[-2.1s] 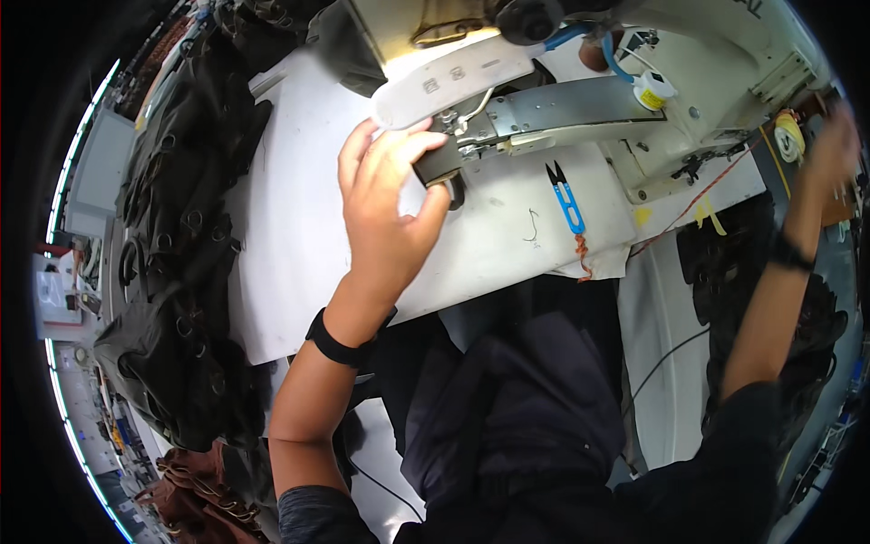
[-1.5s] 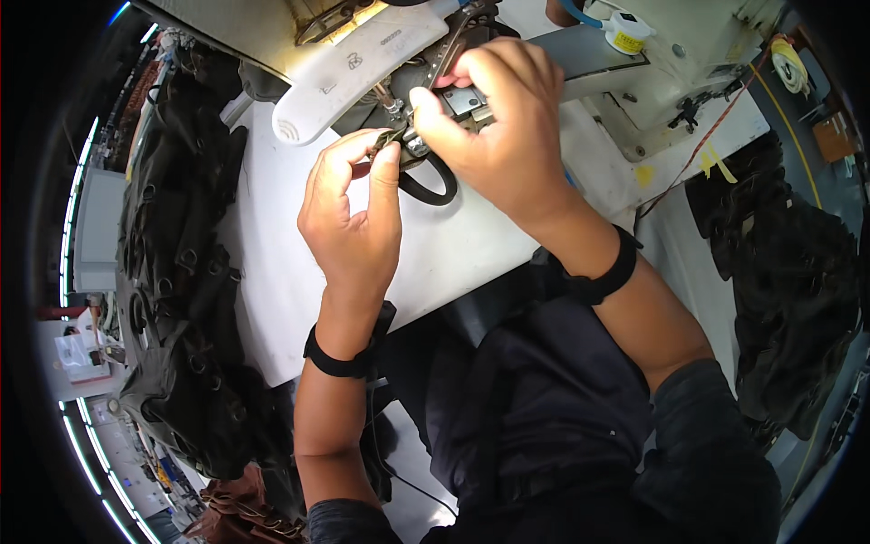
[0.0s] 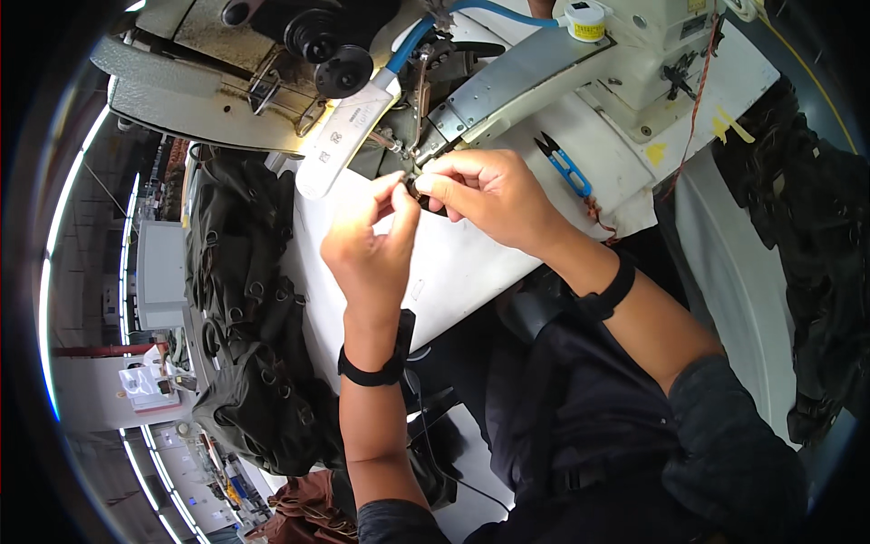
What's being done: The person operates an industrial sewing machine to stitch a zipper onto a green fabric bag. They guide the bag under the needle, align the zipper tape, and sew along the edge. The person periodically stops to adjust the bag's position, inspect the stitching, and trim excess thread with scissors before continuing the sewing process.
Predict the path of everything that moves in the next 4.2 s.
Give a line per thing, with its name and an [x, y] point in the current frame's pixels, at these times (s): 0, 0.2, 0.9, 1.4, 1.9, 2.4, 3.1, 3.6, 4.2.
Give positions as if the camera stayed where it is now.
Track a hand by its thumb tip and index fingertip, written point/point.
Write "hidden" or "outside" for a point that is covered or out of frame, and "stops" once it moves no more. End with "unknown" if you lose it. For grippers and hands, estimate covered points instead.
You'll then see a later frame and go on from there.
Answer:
left hand: [404, 190]/[396, 177] [383, 183]/[375, 171] [400, 187]/[386, 176] [402, 194]/[390, 178] [418, 201]/[416, 184] [435, 215]/[418, 183] [397, 190]/[391, 172] [415, 197]/[413, 168] [416, 221]/[413, 180]
right hand: [428, 185]/[423, 191] [427, 189]/[426, 195] [425, 199]/[426, 205] [429, 190]/[435, 203] [434, 191]/[431, 210] [441, 194]/[425, 209] [432, 187]/[447, 212] [433, 186]/[443, 212] [440, 194]/[444, 224]

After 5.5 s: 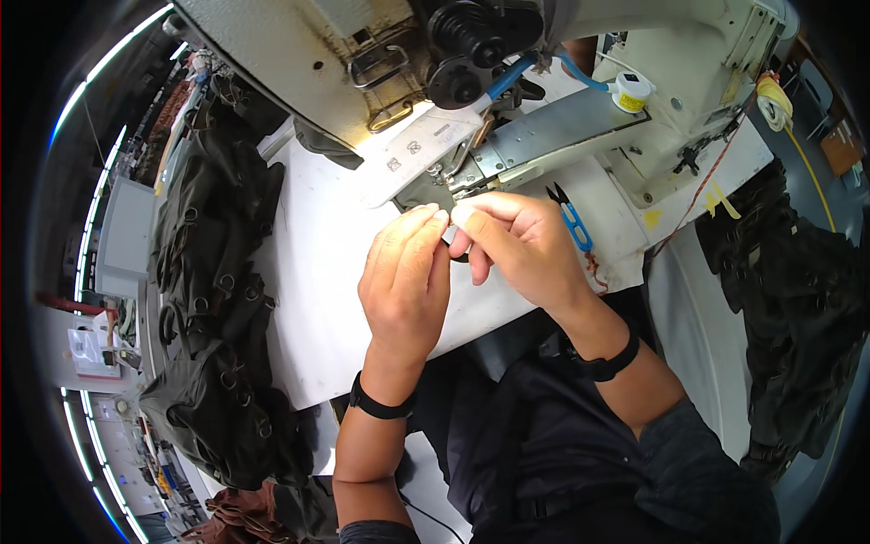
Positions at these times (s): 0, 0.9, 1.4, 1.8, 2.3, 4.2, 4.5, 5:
left hand: [435, 235]/[438, 218] [434, 233]/[437, 211] [430, 213]/[432, 190] [428, 205]/[418, 190] [426, 219]/[421, 197] [435, 234]/[437, 207] [429, 229]/[433, 204] [428, 226]/[433, 208]

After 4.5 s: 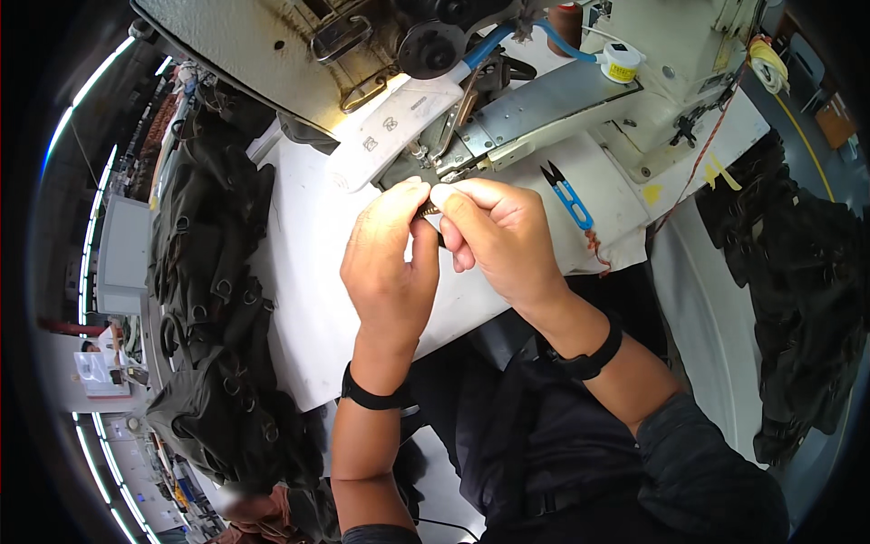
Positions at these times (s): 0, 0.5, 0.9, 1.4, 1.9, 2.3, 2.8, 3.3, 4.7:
green fabric bag with zipper: [408, 170] [423, 191] [423, 190] [427, 181] [430, 187] [423, 193] [425, 190] [412, 189] [422, 194]
left hand: [421, 217]/[422, 191] [420, 215]/[423, 195] [417, 208]/[418, 183] [414, 208]/[420, 183] [421, 206]/[424, 186] [405, 201]/[414, 183] [411, 194]/[416, 175] [414, 195]/[409, 172] [408, 196]/[417, 179]
right hand: [443, 195]/[432, 219] [443, 193]/[435, 210] [446, 189]/[435, 212] [446, 191]/[433, 203] [450, 189]/[440, 204] [443, 184]/[428, 198] [470, 213]/[463, 228] [460, 145]/[467, 163] [442, 142]/[456, 160]

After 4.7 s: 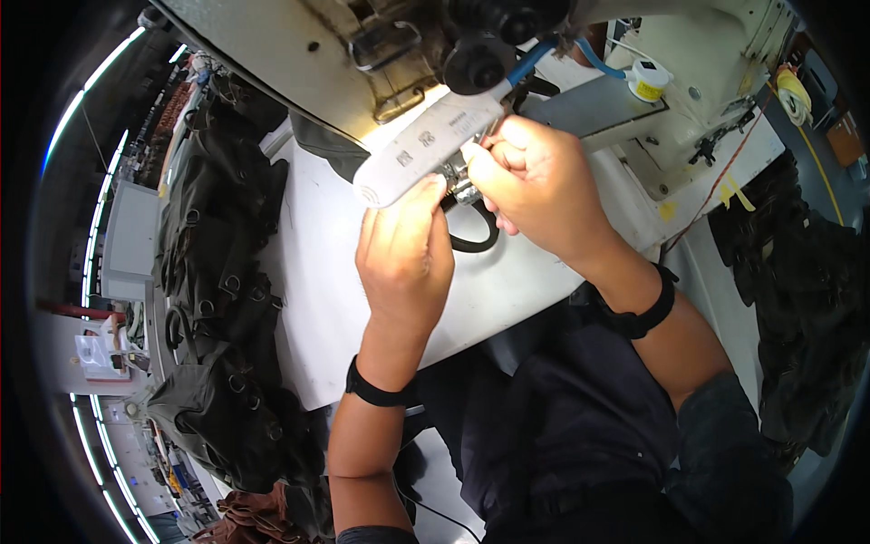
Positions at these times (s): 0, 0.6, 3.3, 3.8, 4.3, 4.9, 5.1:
green fabric bag with zipper: [446, 201] [447, 199] [438, 197] [430, 191] [428, 179] [409, 174] [403, 173]
left hand: [431, 203]/[442, 187] [430, 199]/[439, 182] [428, 195]/[437, 180] [427, 199]/[434, 182] [387, 203]/[410, 162] [356, 174]/[353, 156] [347, 173]/[348, 160]

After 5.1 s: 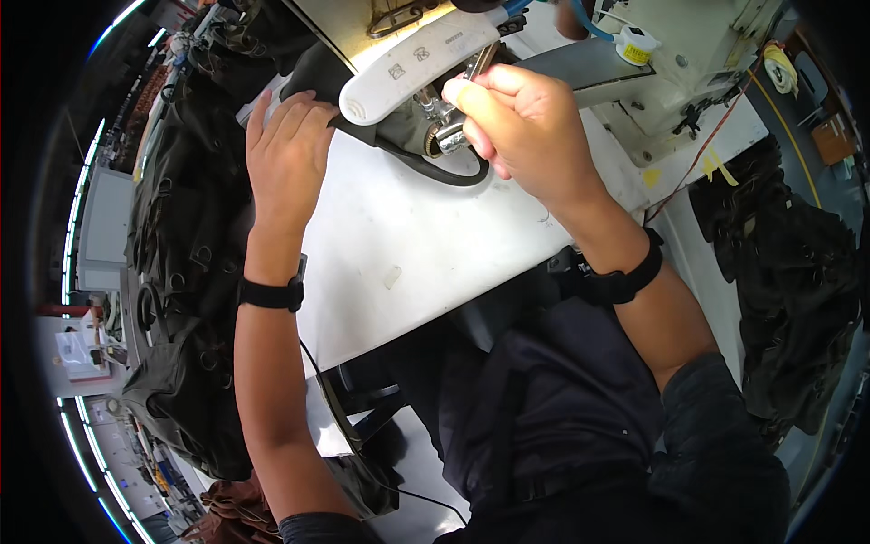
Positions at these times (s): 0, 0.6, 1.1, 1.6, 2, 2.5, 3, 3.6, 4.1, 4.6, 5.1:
green fabric bag with zipper: [383, 129] [318, 174] [339, 249] [394, 314] [427, 284] [422, 278] [421, 276] [410, 269] [419, 273] [420, 266] [428, 265]
left hand: [326, 129]/[328, 115] [261, 178]/[258, 162] [259, 123]/[264, 118] [257, 162]/[276, 169] [412, 170]/[412, 155] [428, 137]/[430, 134] [419, 136]/[430, 105] [413, 111]/[426, 91] [424, 111]/[432, 93] [425, 96]/[438, 90] [420, 115]/[420, 106]
right hand: [453, 92]/[450, 110] [468, 134]/[471, 142] [481, 145]/[436, 196] [473, 137]/[431, 150] [469, 220]/[460, 213] [462, 174]/[449, 169] [466, 170]/[459, 170] [465, 169]/[460, 170] [478, 165]/[469, 176] [481, 167]/[469, 170] [487, 177]/[481, 166]

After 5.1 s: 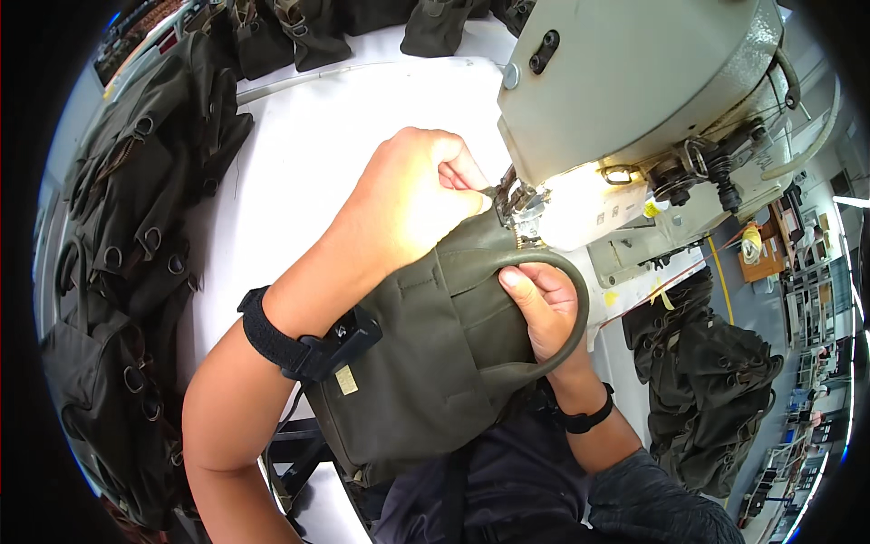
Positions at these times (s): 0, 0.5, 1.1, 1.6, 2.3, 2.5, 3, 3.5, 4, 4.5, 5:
green fabric bag with zipper: [428, 347] [417, 351] [468, 385] [486, 369] [475, 358] [488, 348] [494, 374] [481, 339] [462, 313] [456, 293] [450, 296]
left hand: [473, 201]/[473, 190] [473, 164]/[470, 154] [491, 432]/[523, 419] [496, 411]/[516, 408] [482, 409]/[510, 408] [487, 416]/[513, 410] [507, 366]/[549, 331] [541, 444]/[507, 357] [540, 432]/[487, 341] [506, 400]/[454, 290] [522, 390]/[490, 259]
right hand: [504, 278]/[495, 263] [529, 301]/[523, 333] [525, 381]/[517, 406] [534, 398]/[518, 421] [510, 390]/[506, 413] [507, 395]/[505, 417] [521, 396]/[527, 422] [525, 406]/[526, 437] [527, 401]/[525, 427] [501, 369]/[502, 397] [508, 348]/[524, 381]

